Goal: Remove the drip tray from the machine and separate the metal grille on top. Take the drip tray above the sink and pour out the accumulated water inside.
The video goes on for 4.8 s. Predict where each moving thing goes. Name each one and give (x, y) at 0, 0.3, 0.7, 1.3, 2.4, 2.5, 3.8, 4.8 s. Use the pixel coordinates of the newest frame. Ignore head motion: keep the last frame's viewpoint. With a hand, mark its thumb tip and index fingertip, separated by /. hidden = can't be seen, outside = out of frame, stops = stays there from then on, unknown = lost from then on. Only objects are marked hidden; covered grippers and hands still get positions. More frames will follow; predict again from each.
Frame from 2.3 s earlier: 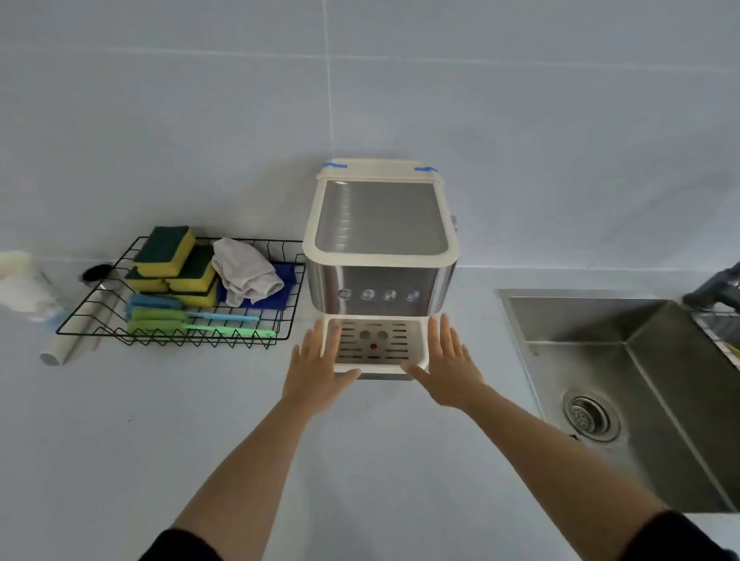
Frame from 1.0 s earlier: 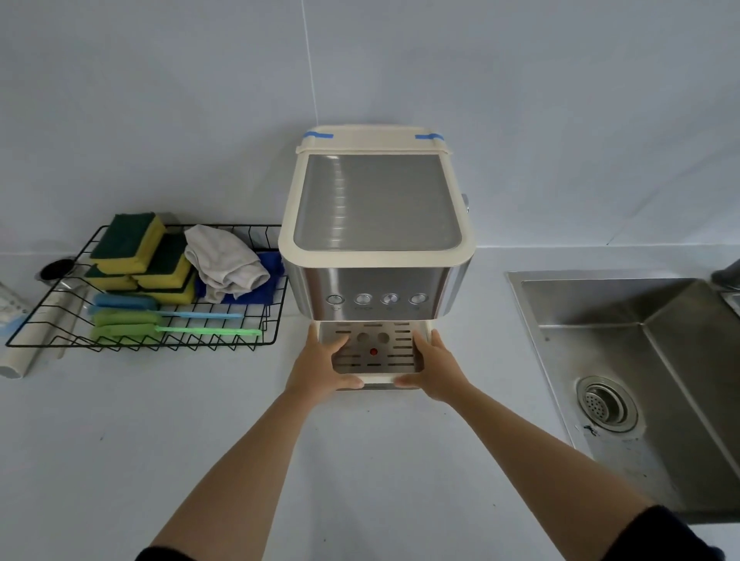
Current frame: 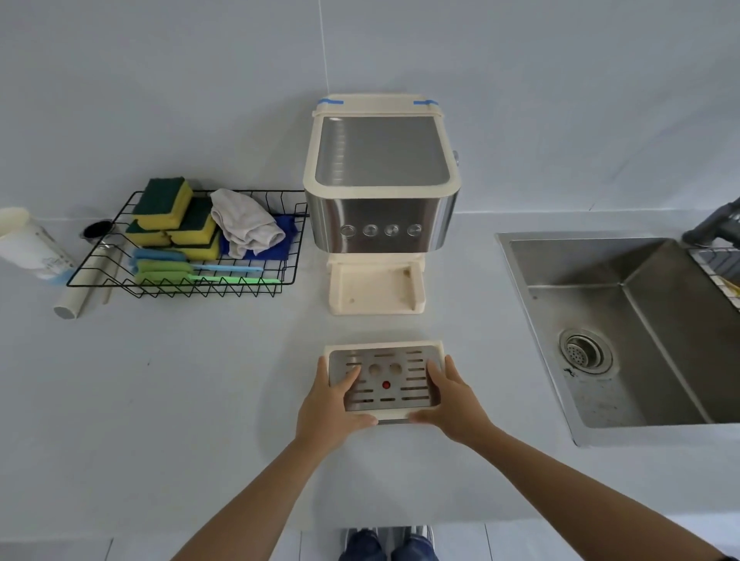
slotted metal grille: (385, 378) (387, 380) (389, 380) (387, 380) (476, 312) (479, 314) (487, 317) (487, 317)
left hand: (382, 418)/(357, 359) (381, 417)/(359, 358) (378, 402)/(372, 355) (384, 407)/(382, 364) (472, 331)/(465, 302) (476, 332)/(469, 305) (432, 339)/(416, 291) (369, 419)/(341, 346)
right hand: (406, 415)/(421, 354) (408, 416)/(425, 355) (402, 402)/(405, 350) (397, 411)/(392, 367) (487, 336)/(483, 308) (491, 336)/(486, 310) (456, 349)/(462, 293) (405, 424)/(433, 347)

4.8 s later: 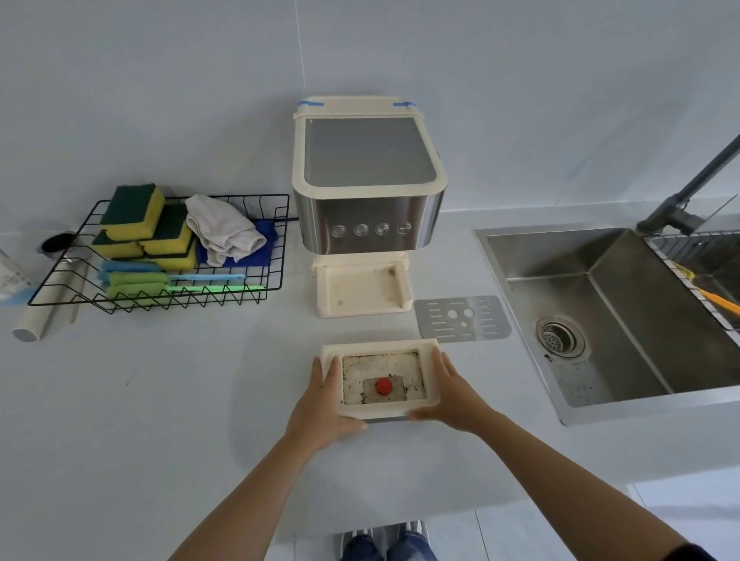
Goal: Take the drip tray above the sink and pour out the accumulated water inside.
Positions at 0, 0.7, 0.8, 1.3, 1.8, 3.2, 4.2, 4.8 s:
cream plastic drip tray: (382, 379) (453, 330) (472, 321) (587, 270) (644, 250) (629, 257) (627, 244) (619, 296)
left hand: (367, 419)/(334, 348) (431, 365)/(408, 295) (452, 354)/(429, 286) (582, 298)/(544, 240) (651, 269)/(602, 223) (632, 227)/(594, 229) (634, 208)/(577, 226) (618, 254)/(580, 273)
right hand: (404, 420)/(424, 343) (470, 364)/(495, 299) (493, 355)/(519, 292) (617, 299)/(625, 251) (679, 272)/(667, 244) (658, 249)/(657, 278) (667, 228)/(654, 254) (654, 272)/(656, 298)

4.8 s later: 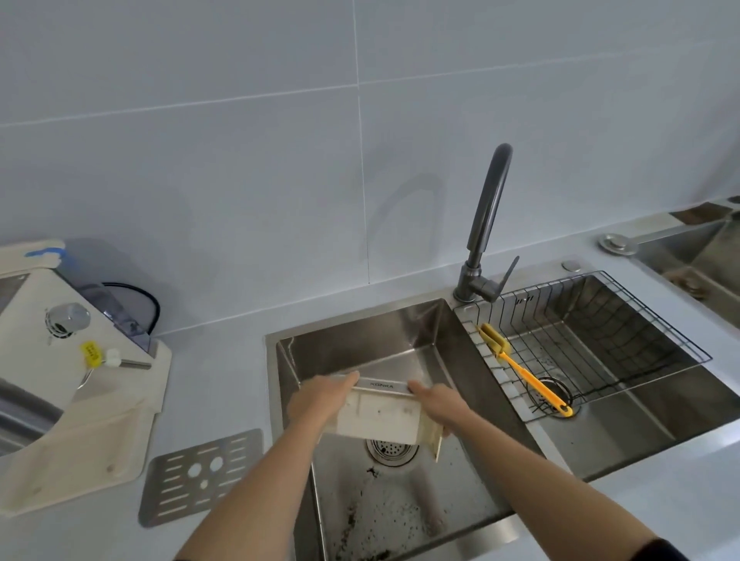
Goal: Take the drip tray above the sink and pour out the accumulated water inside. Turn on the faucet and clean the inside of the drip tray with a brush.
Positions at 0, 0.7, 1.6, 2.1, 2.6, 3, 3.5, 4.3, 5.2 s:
cream plastic drip tray: (382, 412) (388, 385) (392, 333) (438, 326) (441, 324) (432, 321) (430, 325) (430, 330) (431, 336)
left hand: (362, 365)/(343, 386) (365, 351)/(334, 369) (365, 349)/(313, 308) (397, 320)/(402, 333) (402, 324)/(409, 332) (391, 321)/(400, 325) (390, 323)/(394, 329) (391, 329)/(390, 336) (389, 336)/(392, 341)
right hand: (409, 378)/(417, 409) (415, 358)/(419, 386) (450, 334)/(438, 337) (490, 318)/(473, 307) (513, 256)/(513, 268) (504, 256)/(501, 264) (510, 267)/(514, 269) (515, 268)/(516, 275) (515, 270)/(512, 278)

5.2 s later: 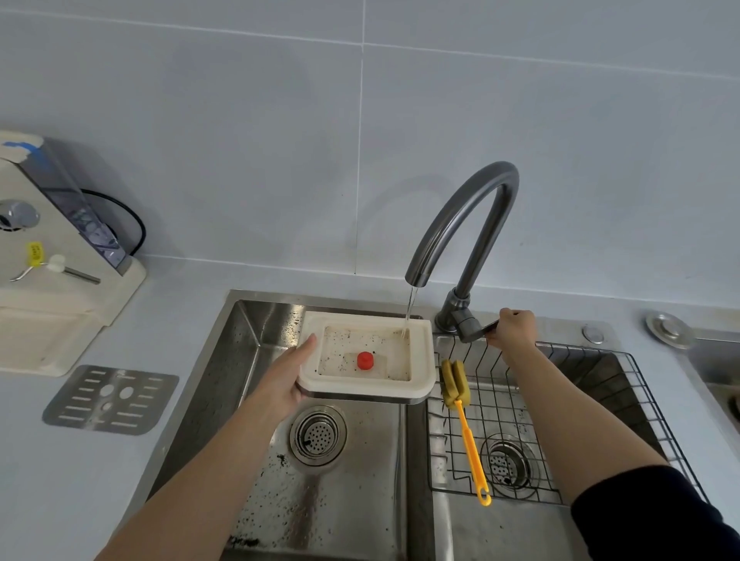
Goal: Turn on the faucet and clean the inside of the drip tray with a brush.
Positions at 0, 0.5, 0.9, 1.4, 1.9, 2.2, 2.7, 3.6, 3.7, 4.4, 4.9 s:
cream plastic drip tray: (367, 355) (365, 358) (356, 361) (354, 361) (374, 362) (392, 358) (410, 349) (411, 346) (409, 345) (378, 329) (366, 330)
yellow sponge brush with orange handle: (466, 429) (466, 429) (465, 423) (512, 412) (458, 382) (460, 373) (455, 357) (429, 353) (426, 354) (419, 352) (412, 350)
left hand: (320, 338)/(324, 345) (319, 342)/(324, 345) (310, 343)/(312, 347) (307, 343)/(310, 345) (324, 343)/(329, 343) (340, 339)/(346, 341) (363, 329)/(368, 331) (360, 314)/(373, 312) (358, 315)/(371, 312) (334, 301)/(336, 298) (322, 303)/(324, 299)
right hand: (506, 317)/(495, 325) (468, 384)/(475, 392) (462, 434)/(460, 434) (518, 434)/(503, 413) (480, 403)/(453, 368) (489, 394)/(454, 350) (475, 374)/(450, 341) (460, 366)/(422, 340) (460, 367)/(419, 343) (466, 354)/(408, 335) (456, 348)/(404, 332)

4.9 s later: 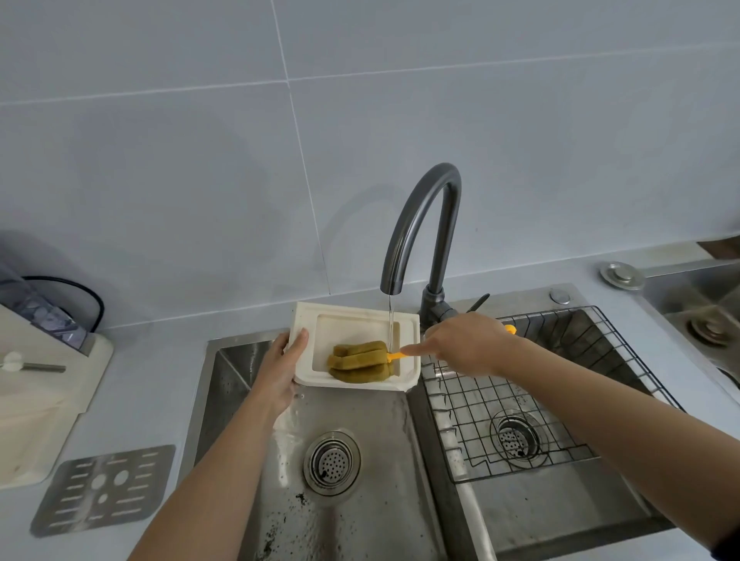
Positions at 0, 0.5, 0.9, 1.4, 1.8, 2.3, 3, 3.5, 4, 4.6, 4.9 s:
cream plastic drip tray: (355, 347) (346, 350) (342, 350) (354, 357) (381, 374) (417, 369) (402, 354) (377, 348) (355, 348) (333, 349) (343, 344)
yellow sponge brush with orange handle: (404, 355) (410, 356) (426, 351) (438, 340) (451, 357) (433, 356) (423, 369) (420, 361) (411, 357) (418, 336) (420, 332)
left hand: (306, 331)/(307, 327) (297, 335)/(302, 336) (296, 335)/(294, 332) (307, 340)/(308, 342) (333, 358)/(337, 364) (367, 353)/(377, 359) (350, 338)/(360, 338) (328, 333)/(331, 330) (309, 336)/(311, 335) (287, 338)/(285, 334) (297, 333)/(294, 328)
right hand: (443, 342)/(391, 340) (448, 344)/(397, 340) (456, 346)/(422, 342) (462, 341)/(433, 333) (474, 355)/(445, 348) (465, 362)/(434, 350) (449, 370)/(411, 359) (460, 353)/(407, 347) (453, 343)/(399, 340) (450, 331)/(415, 326) (451, 332)/(416, 321)

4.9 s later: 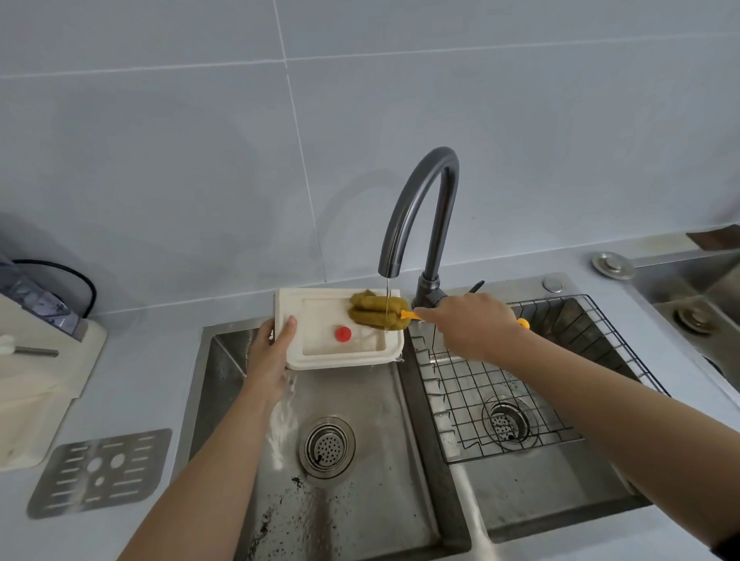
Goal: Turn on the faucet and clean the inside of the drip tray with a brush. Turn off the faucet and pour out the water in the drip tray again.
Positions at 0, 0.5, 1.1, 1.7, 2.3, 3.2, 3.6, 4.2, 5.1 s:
cream plastic drip tray: (340, 329) (341, 309) (320, 308) (358, 326) (356, 331) (355, 328) (353, 328) (348, 331) (323, 360)
yellow sponge brush with orange handle: (417, 315) (422, 330) (457, 336) (511, 372) (472, 389) (478, 384) stops
left hand: (294, 318)/(290, 313) (309, 297)/(294, 287) (276, 299)/(269, 304) (310, 315)/(317, 322) (309, 319)/(316, 325) (307, 317)/(312, 322) (304, 317)/(310, 322) (293, 321)/(305, 327) (286, 417)/(278, 343)
right hand: (446, 316)/(413, 306) (447, 332)/(418, 328) (478, 336)/(454, 342) (510, 386)/(497, 367) (463, 402)/(465, 380) (434, 297)/(481, 277) (432, 301)/(474, 276) (411, 376)/(434, 289) (369, 390)/(364, 330)

